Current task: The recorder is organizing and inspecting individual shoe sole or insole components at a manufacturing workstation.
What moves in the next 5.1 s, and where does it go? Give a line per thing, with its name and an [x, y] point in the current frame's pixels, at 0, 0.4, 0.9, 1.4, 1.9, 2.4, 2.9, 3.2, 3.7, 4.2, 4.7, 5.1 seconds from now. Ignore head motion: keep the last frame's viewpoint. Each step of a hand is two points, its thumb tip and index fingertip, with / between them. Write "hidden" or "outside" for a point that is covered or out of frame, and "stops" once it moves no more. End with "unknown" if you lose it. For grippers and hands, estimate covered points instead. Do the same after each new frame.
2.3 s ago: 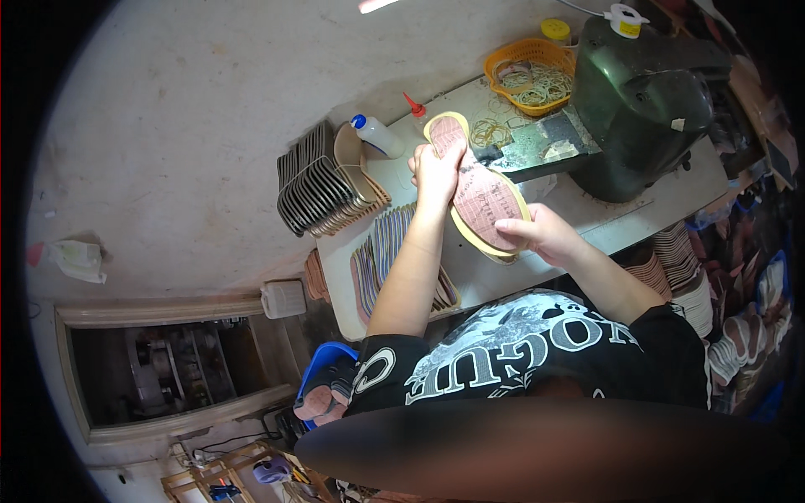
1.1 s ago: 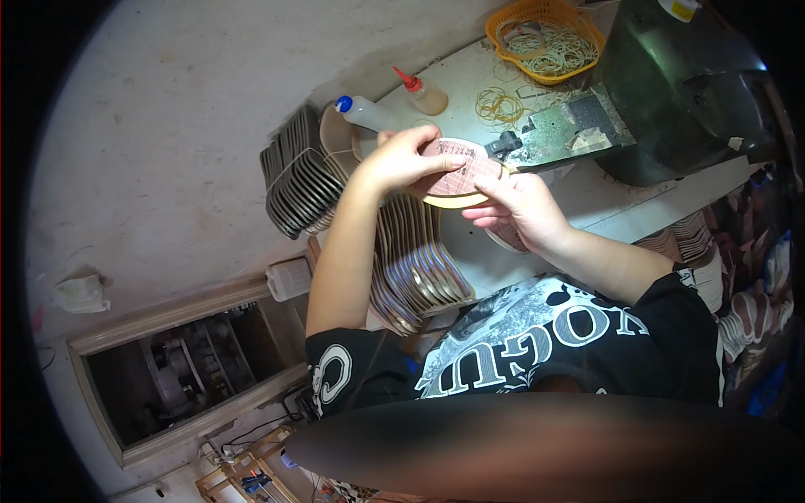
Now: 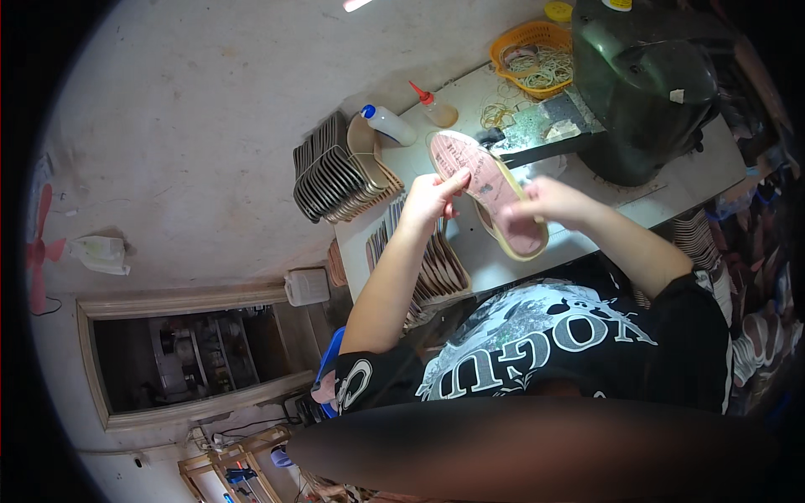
pink insole with beige edging: [488, 191] [481, 176] [471, 154] [464, 156] [447, 174] [467, 219] [508, 189] [479, 182] [443, 230] [449, 221] [453, 222] [478, 202]
left hand: [469, 174]/[462, 193] [454, 148]/[447, 169] [473, 167]/[479, 140] [469, 156]/[453, 146] [472, 161]/[464, 166] [474, 164]/[464, 185] [476, 149]/[464, 180] [443, 134]/[440, 161] [435, 216]/[447, 213] [457, 216]/[464, 220] [447, 211]/[451, 204] [443, 156]/[444, 161]
right hand: [507, 211]/[505, 215] [502, 220]/[498, 225] [487, 172]/[483, 182] [487, 164]/[475, 178] [485, 155]/[474, 168] [481, 161]/[478, 170] [527, 198]/[521, 206] [484, 186]/[479, 192] [472, 232]/[471, 218] [475, 227]/[484, 218] [478, 217]/[481, 211] [502, 231]/[492, 238]

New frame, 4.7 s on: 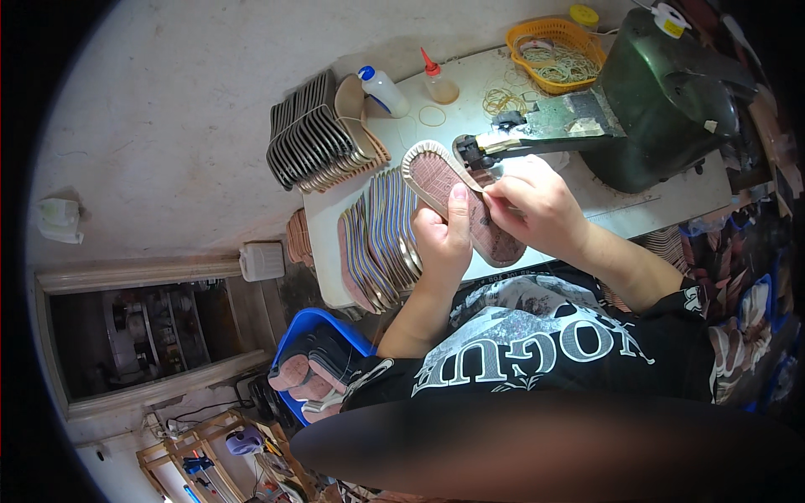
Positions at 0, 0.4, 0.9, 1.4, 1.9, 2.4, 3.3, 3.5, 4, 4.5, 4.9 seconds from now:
pink insole with beige edging: [464, 204] [482, 185] [477, 152] [469, 196] [481, 210] stops
pink insole with beige edging: hidden hidden hidden hidden [436, 217] [437, 215] [467, 226] [466, 228] [464, 198] [490, 150] [494, 146]
left hand: [459, 190]/[461, 183] [449, 132]/[447, 137] [448, 111]/[440, 125] [426, 228]/[401, 209] [427, 223]/[417, 210] [427, 221]/[420, 209] [445, 203]/[458, 196] [455, 207]/[461, 198] [466, 178]/[457, 162] [479, 111]/[471, 106] [480, 104]/[468, 105]
right hand: [494, 202]/[500, 196] [510, 220]/[495, 225] [494, 165]/[485, 172] [475, 244]/[497, 241] [449, 245]/[450, 246] [446, 243]/[448, 246] [481, 225]/[473, 247] [470, 247]/[477, 255] [491, 238]/[476, 239] [513, 183]/[498, 179] [509, 200]/[496, 206]

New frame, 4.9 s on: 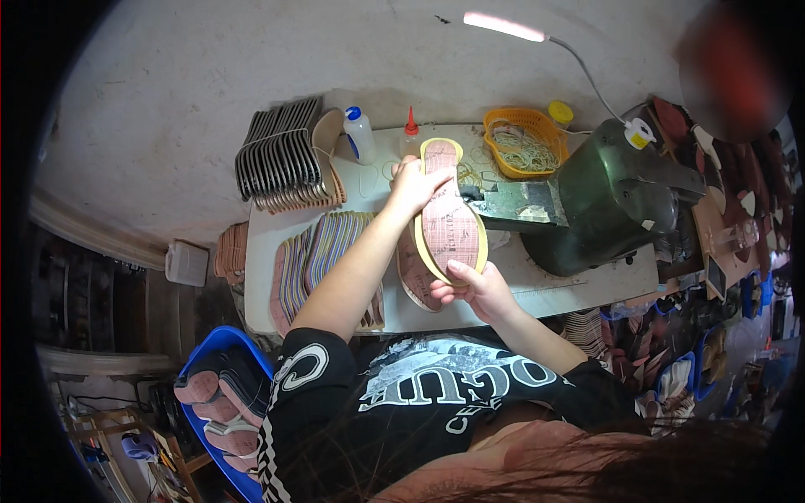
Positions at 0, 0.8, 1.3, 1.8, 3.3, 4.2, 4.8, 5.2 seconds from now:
pink insole with beige edging: [448, 214] [425, 200] [405, 227] [453, 256] [438, 201] [397, 249] [458, 249] [442, 221]
left hand: [444, 173]/[432, 171] [438, 204]/[431, 190] [432, 210]/[410, 208] [455, 212]/[435, 240] [446, 199]/[451, 186] [433, 214]/[419, 222] [445, 198]/[425, 222] [442, 170]/[422, 191]
right hand: [452, 265]/[438, 269] [454, 214]/[435, 221] [452, 210]/[441, 217] [452, 258]/[444, 255] [457, 214]/[441, 218] [454, 207]/[445, 215] [471, 279]/[459, 283] [451, 230]/[436, 232]

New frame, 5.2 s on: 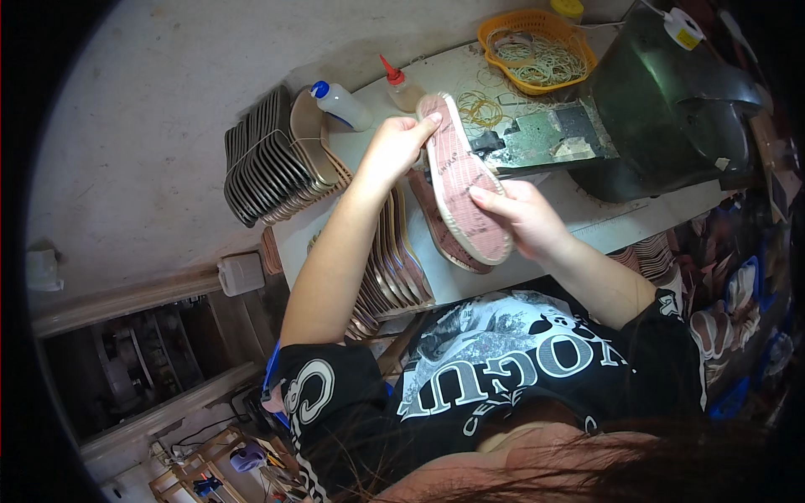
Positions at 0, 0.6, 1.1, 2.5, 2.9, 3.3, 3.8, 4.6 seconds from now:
pink insole with beige edging: [462, 180] [414, 264] [450, 254] stops
pink insole with beige edging: hidden hidden [409, 242] [441, 257] [452, 249] [470, 228] [456, 187] [450, 183]
left hand: [443, 118]/[429, 148] [383, 227]/[410, 233] [406, 257]/[375, 236] [423, 252]/[430, 230] [464, 258]/[457, 241] [493, 234]/[464, 206] [446, 143]/[438, 148] [459, 139]/[447, 99]
right hand: [472, 195]/[456, 197] [436, 325]/[443, 293] [437, 275]/[435, 245] [476, 256]/[447, 271] [486, 270]/[478, 274] [499, 252]/[490, 249] [488, 238]/[478, 234] [486, 196]/[462, 208]

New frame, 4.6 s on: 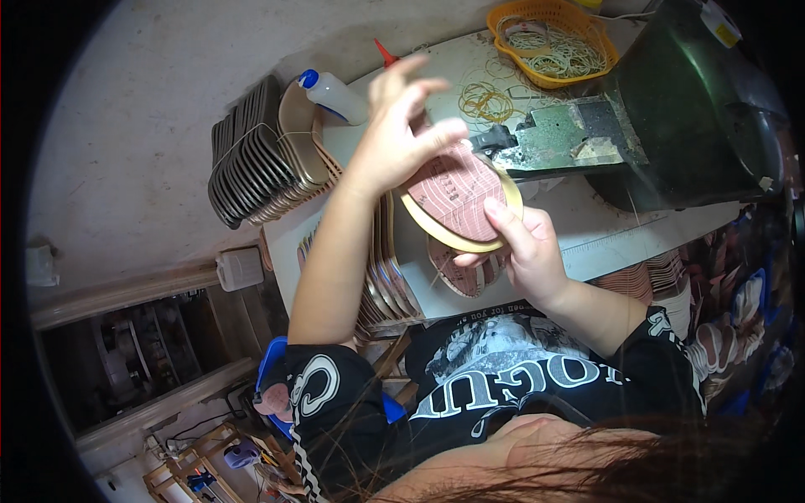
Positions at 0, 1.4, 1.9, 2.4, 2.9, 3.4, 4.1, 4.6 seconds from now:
pink insole with beige edging: [449, 186] [468, 237] [468, 203] [449, 174] [396, 253] [427, 299] [448, 314] [459, 243]
left hand: [461, 135]/[448, 88] [458, 172]/[439, 209] [457, 180]/[443, 193] [414, 128]/[375, 155] [380, 243]/[373, 204] [407, 296]/[391, 266] [453, 314]/[430, 271] [419, 190]/[407, 165]
right hand: [492, 204]/[463, 217] [478, 209]/[465, 216] [493, 284]/[486, 285] [469, 223]/[462, 244] [457, 306]/[462, 284] [492, 282]/[491, 281] [490, 307]/[501, 300] [500, 325]/[485, 320]

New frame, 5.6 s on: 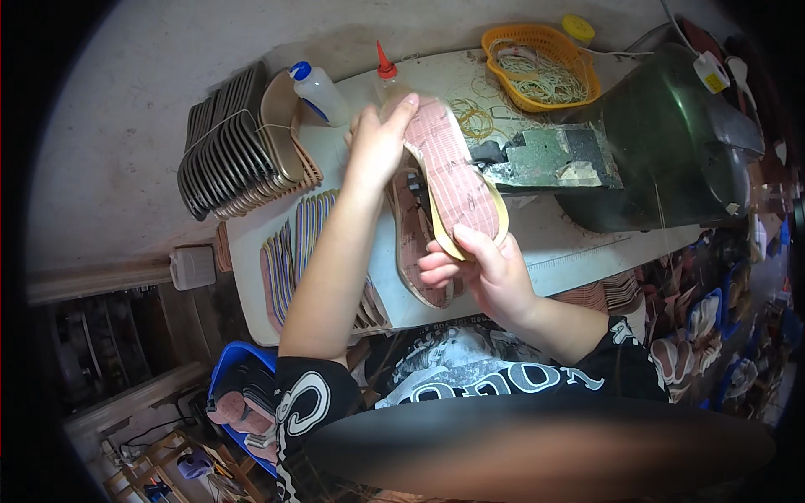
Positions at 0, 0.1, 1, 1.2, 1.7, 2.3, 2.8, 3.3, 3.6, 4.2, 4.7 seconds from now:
pink insole with beige edging: [448, 174] [446, 167] [411, 183] [387, 230] [486, 255] [445, 200] [407, 241] [395, 266] stops
pink insole with beige edging: hidden hidden hidden hidden hidden hidden [367, 241] [383, 271] [384, 279] [387, 279] [451, 303]
left hand: [416, 101]/[387, 110] [414, 93]/[371, 94] [435, 173]/[416, 171] [444, 181]/[419, 196] [458, 173]/[438, 216] [392, 119]/[391, 152] [379, 279]/[369, 284] [385, 289]/[373, 293] [358, 270]/[342, 246] [369, 274]/[369, 253] [440, 302]/[448, 278]
right hand: [466, 228]/[435, 236] [461, 214]/[431, 230] [465, 176]/[431, 188] [469, 174]/[435, 188] [490, 271]/[475, 275] [469, 206]/[443, 203] [436, 265]/[434, 238] [423, 333]/[404, 289] [450, 337]/[428, 308] [468, 308]/[464, 289] [457, 304]/[436, 303]

